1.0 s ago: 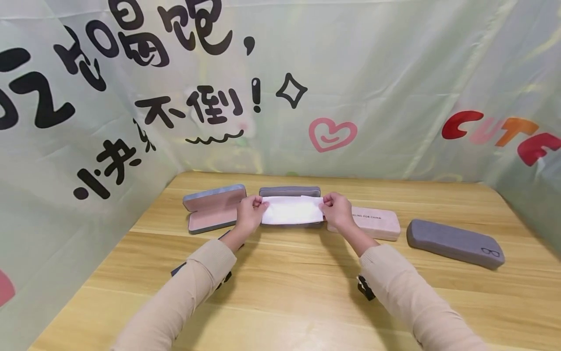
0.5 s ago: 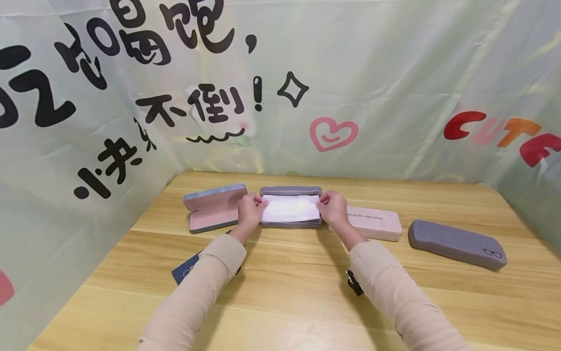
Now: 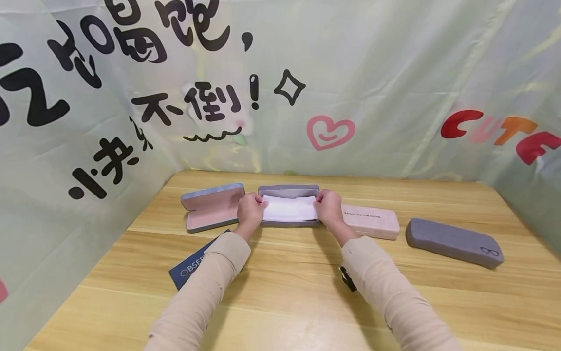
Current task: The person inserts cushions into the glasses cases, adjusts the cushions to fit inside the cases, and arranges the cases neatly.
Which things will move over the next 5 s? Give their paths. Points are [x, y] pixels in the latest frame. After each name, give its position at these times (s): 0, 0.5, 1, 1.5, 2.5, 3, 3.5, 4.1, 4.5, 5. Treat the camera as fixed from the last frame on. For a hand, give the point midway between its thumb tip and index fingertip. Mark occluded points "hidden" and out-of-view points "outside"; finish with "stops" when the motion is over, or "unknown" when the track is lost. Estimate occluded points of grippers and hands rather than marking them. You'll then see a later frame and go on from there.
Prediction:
right hand: [321, 204] [321, 208] [322, 208] [324, 203] [316, 182] [311, 188] [310, 191] [306, 194] [305, 197] [304, 202]

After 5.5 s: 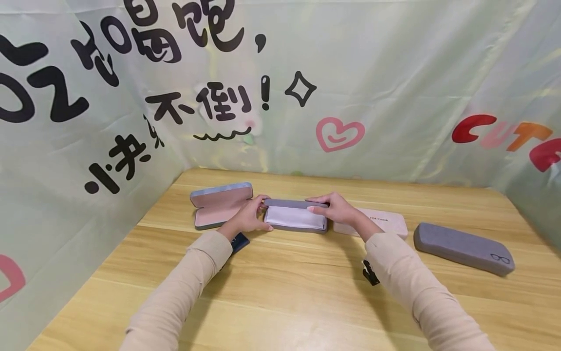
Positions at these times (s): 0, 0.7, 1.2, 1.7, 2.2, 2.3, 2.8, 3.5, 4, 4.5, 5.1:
navy Observatory cleaning cloth: [239, 243] [239, 243] [239, 243] [239, 243] [239, 243] [239, 243] [239, 243] [239, 243] [215, 256] [217, 257] [223, 260]
left hand: [276, 213] [277, 215] [277, 215] [277, 215] [275, 209] [273, 208] [250, 217] [218, 232] [208, 250] [213, 254] [223, 252]
right hand: [312, 206] [310, 212] [311, 215] [312, 216] [306, 216] [303, 217] [280, 222] [254, 227] [249, 231] [247, 234] [251, 249]

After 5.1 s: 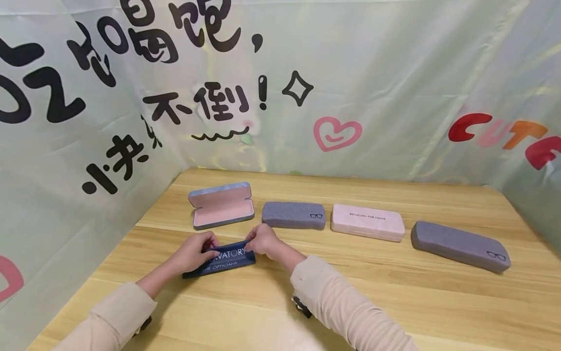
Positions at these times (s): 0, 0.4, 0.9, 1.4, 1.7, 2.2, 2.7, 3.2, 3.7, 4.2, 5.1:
navy Observatory cleaning cloth: [220, 259] [222, 259] [226, 258] [225, 259] [227, 253] [227, 231] [221, 212] [222, 214] [221, 214] [221, 217] [225, 225]
light blue glasses case with pink lining: [222, 206] [222, 206] [222, 206] [222, 206] [222, 206] [222, 206] [222, 206] [222, 206] [222, 206] [221, 209] [224, 220]
left hand: [221, 252] [212, 258] [206, 265] [204, 262] [205, 256] [203, 234] [196, 213] [198, 213] [197, 215] [196, 219] [200, 227]
right hand: [249, 248] [255, 250] [261, 244] [263, 256] [265, 248] [261, 228] [254, 213] [254, 213] [251, 214] [254, 215] [257, 219]

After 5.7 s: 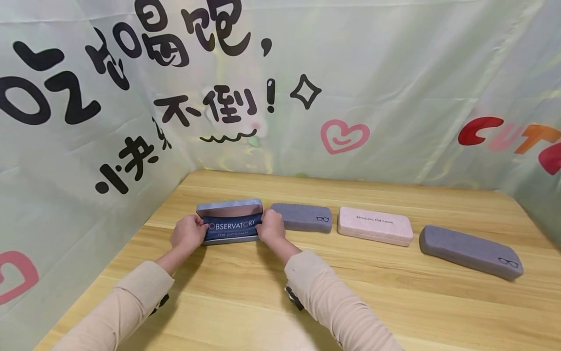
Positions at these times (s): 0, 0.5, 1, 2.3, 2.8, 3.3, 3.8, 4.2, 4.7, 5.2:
light blue glasses case with pink lining: [231, 221] [230, 222] [230, 222] [228, 226] [226, 228] [226, 229] stops
right hand: [264, 225] [267, 224] [265, 218] [257, 207] [252, 209] [250, 215] [250, 221] [249, 223] [249, 230] [250, 235]

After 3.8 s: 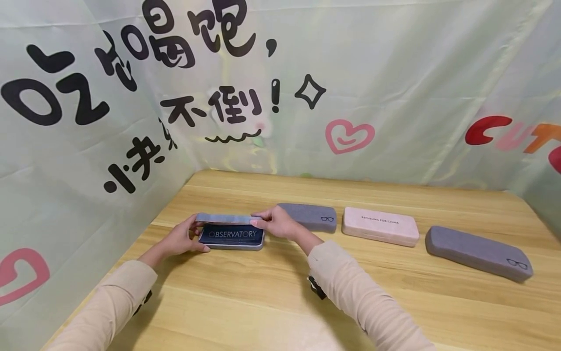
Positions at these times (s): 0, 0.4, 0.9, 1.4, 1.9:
right hand: [255, 220] [254, 223] [254, 230] [255, 234] [256, 236]

